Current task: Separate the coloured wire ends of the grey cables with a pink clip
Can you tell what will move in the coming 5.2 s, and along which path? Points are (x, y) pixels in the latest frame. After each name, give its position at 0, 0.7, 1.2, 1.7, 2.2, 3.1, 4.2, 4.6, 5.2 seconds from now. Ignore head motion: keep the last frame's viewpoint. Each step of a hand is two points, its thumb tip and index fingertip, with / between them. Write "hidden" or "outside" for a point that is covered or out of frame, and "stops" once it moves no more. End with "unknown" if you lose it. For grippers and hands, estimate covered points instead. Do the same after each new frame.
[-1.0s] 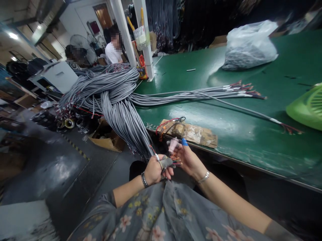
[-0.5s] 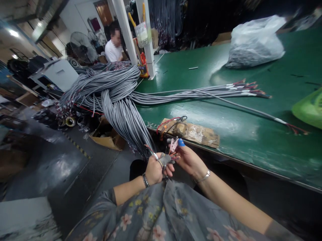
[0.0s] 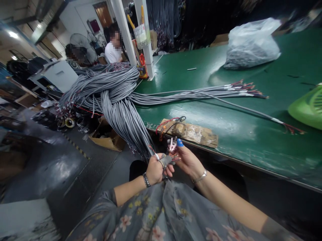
left hand: (173, 154)/(170, 164) (171, 160)/(168, 169) (171, 153)/(170, 162) (171, 156)/(169, 165) (169, 154)/(169, 163) (170, 157)/(168, 164) (169, 157)/(167, 162) (174, 167)/(170, 171) (180, 167)/(172, 175)
right hand: (175, 139)/(171, 144) (173, 150)/(178, 155) (176, 138)/(171, 148) (179, 136)/(170, 143) (177, 140)/(171, 146) (179, 140)/(170, 145) (180, 140)/(169, 146) (167, 160)/(169, 162) (168, 158)/(170, 161)

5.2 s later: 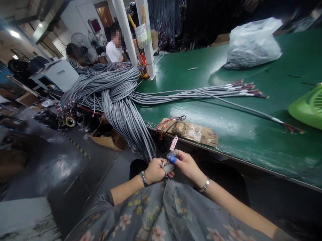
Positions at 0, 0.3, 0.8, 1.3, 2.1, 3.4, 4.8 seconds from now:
grey cable with coloured wire ends: (165, 165) (160, 163) (160, 163) (155, 161) (159, 164) (160, 159) (161, 160)
left hand: (180, 166)/(172, 173) (169, 157)/(170, 163) (171, 158)/(168, 165) (163, 152)/(163, 158) (172, 159)/(168, 166) (171, 155)/(170, 162) (173, 154)/(171, 161)
right hand: (168, 156)/(170, 159) (170, 153)/(166, 153) (163, 154)/(166, 157) (164, 152)/(167, 155) (162, 155)/(165, 159) (174, 141)/(173, 148) (177, 139)/(171, 146)

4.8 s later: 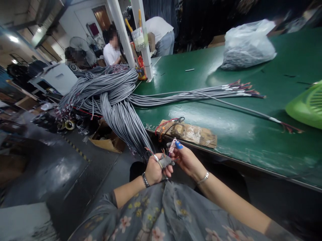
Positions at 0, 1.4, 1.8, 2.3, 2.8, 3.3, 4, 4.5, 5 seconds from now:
right hand: (175, 142)/(171, 148) (174, 141)/(169, 145) (177, 139)/(170, 145) (173, 140)/(172, 144) (174, 140)/(171, 142) (173, 139)/(169, 143) (174, 140)/(169, 144) (173, 154)/(168, 156) (167, 159)/(170, 162)

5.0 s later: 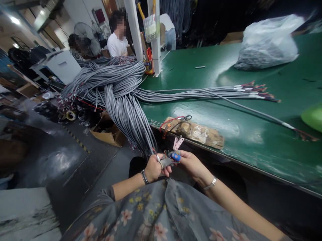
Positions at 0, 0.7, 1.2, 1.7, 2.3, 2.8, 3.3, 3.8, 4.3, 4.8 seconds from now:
grey cable with coloured wire ends: (163, 162) (164, 157) (163, 159) (163, 158) (162, 164) (163, 164) (162, 163) (165, 156) (164, 157) (163, 158)
left hand: (174, 158)/(170, 165) (175, 150)/(172, 159) (174, 152)/(171, 160) (174, 153)/(171, 161) (174, 160)/(169, 169) (174, 159)/(170, 167) (172, 156)/(170, 164) (176, 151)/(175, 159) (175, 152)/(173, 160) (172, 151)/(172, 159)
right hand: (170, 156)/(172, 159) (180, 138)/(173, 143) (179, 137)/(173, 143) (183, 138)/(174, 145) (173, 158)/(176, 163) (173, 155)/(174, 160) (180, 146)/(177, 155) (183, 136)/(175, 144) (181, 134)/(174, 142) (181, 139)/(177, 147)

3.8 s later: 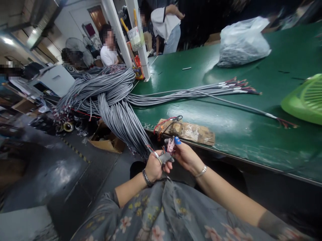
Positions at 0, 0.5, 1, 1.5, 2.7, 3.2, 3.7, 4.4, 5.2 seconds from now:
grey cable with coloured wire ends: (161, 159) (160, 160) (159, 161) (162, 160) (161, 164) (158, 164) (158, 164) (157, 164) (162, 161)
left hand: (171, 152)/(172, 161) (170, 154)/(170, 162) (167, 153)/(168, 161) (169, 153)/(169, 161) (172, 159)/(170, 167) (167, 158)/(167, 165) (167, 158)/(167, 166) (165, 156)/(166, 164) (173, 154)/(172, 162)
right hand: (175, 138)/(169, 146) (174, 135)/(169, 144) (174, 140)/(173, 148) (172, 137)/(168, 142) (169, 156)/(170, 159) (166, 155)/(167, 157) (164, 156)/(167, 158) (173, 149)/(171, 154) (172, 138)/(169, 143)

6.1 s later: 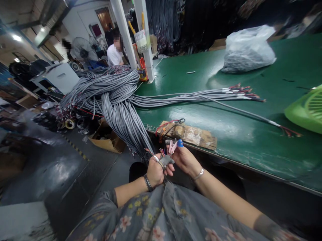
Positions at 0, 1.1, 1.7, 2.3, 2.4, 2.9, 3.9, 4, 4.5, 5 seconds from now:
grey cable with coloured wire ends: (161, 161) (161, 161) (159, 165) (154, 169) (148, 170) (167, 175) (169, 173) (169, 172) (167, 173) (164, 170)
left hand: (170, 154)/(171, 161) (170, 154)/(170, 159) (167, 158)/(168, 164) (156, 157)/(164, 163) (150, 156)/(157, 163) (178, 178)/(176, 179) (180, 177)/(173, 180) (178, 173)/(172, 178) (180, 172)/(172, 174) (171, 165)/(168, 172)
right hand: (174, 139)/(168, 144) (176, 139)/(169, 146) (183, 142)/(176, 147) (188, 160)/(187, 160) (188, 163)/(188, 164) (171, 181)/(168, 178) (171, 168)/(173, 169) (171, 166)/(172, 168) (169, 168)/(172, 168) (168, 165)/(172, 167)

